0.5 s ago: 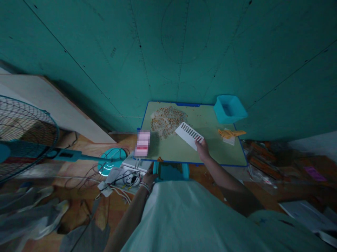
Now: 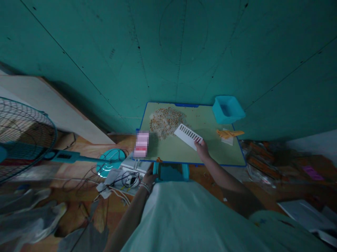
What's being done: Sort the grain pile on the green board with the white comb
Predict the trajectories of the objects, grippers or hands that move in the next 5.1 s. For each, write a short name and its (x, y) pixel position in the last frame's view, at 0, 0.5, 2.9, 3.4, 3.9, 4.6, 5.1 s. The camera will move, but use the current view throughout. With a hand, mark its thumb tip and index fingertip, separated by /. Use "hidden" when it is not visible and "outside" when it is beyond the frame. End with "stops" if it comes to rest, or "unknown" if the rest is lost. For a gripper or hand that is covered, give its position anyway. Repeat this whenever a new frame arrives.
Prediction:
white slotted plastic comb: (188, 137) (187, 136) (182, 142) (179, 153) (187, 137) (178, 135) (176, 139)
right hand: (194, 141)/(195, 139) (194, 141)/(194, 139) (191, 144)/(189, 142) (188, 150)/(186, 150) (194, 140)/(193, 139) (187, 136)/(185, 135) (185, 139)/(183, 139)

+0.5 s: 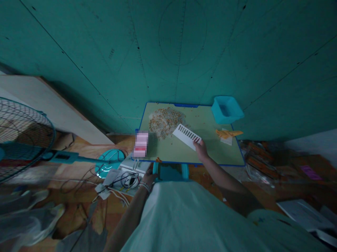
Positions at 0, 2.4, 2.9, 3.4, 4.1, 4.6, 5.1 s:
white slotted plastic comb: (187, 137) (181, 142) (179, 153) (186, 138) (178, 135) (175, 140) (178, 136)
right hand: (193, 141)/(194, 139) (191, 144)/(189, 142) (188, 150)/(186, 150) (194, 140)/(193, 139) (186, 136)/(185, 135) (184, 139)/(183, 139) (187, 138)/(185, 137)

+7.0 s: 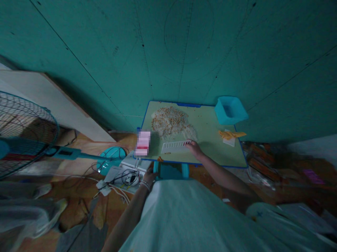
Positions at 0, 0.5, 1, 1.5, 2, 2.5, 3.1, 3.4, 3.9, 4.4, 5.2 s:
white slotted plastic comb: (176, 147) (178, 149) (179, 152) (182, 145) (178, 151) (190, 135) (183, 141) (179, 152) (185, 137) (183, 134) (186, 133)
right hand: (185, 146)/(184, 145) (187, 148)/(185, 148) (188, 152)/(186, 151) (192, 146)/(191, 146) (186, 149)/(185, 149) (198, 137)/(198, 136) (193, 141)/(192, 141) (188, 150)/(186, 150) (194, 140)/(192, 138) (191, 135)/(190, 134) (194, 135)/(193, 134)

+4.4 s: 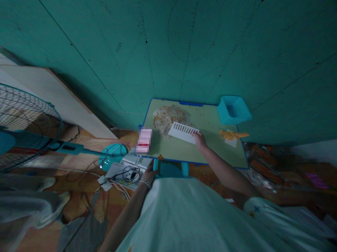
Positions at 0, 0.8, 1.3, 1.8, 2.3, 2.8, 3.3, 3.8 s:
white slotted plastic comb: (184, 132) (187, 132) (182, 136) (183, 137) (182, 135) (180, 136) (180, 137) (171, 142)
right hand: (192, 134)/(191, 132) (195, 134)/(194, 133) (192, 137)/(192, 136) (192, 137)/(191, 136) (191, 137)/(190, 136) (190, 137)/(189, 137) (189, 138)/(188, 137) (180, 141)/(179, 141)

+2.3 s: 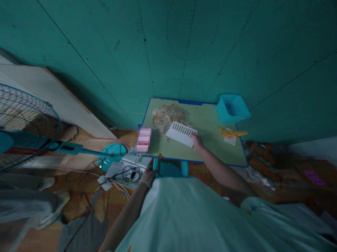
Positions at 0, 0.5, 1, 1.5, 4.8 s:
white slotted plastic comb: (181, 134) (180, 135) (179, 136) (171, 141) (189, 141)
right hand: (190, 136)/(189, 135) (189, 136)/(189, 136) (188, 137)/(187, 136) (180, 140)/(179, 140) (200, 142)/(200, 140)

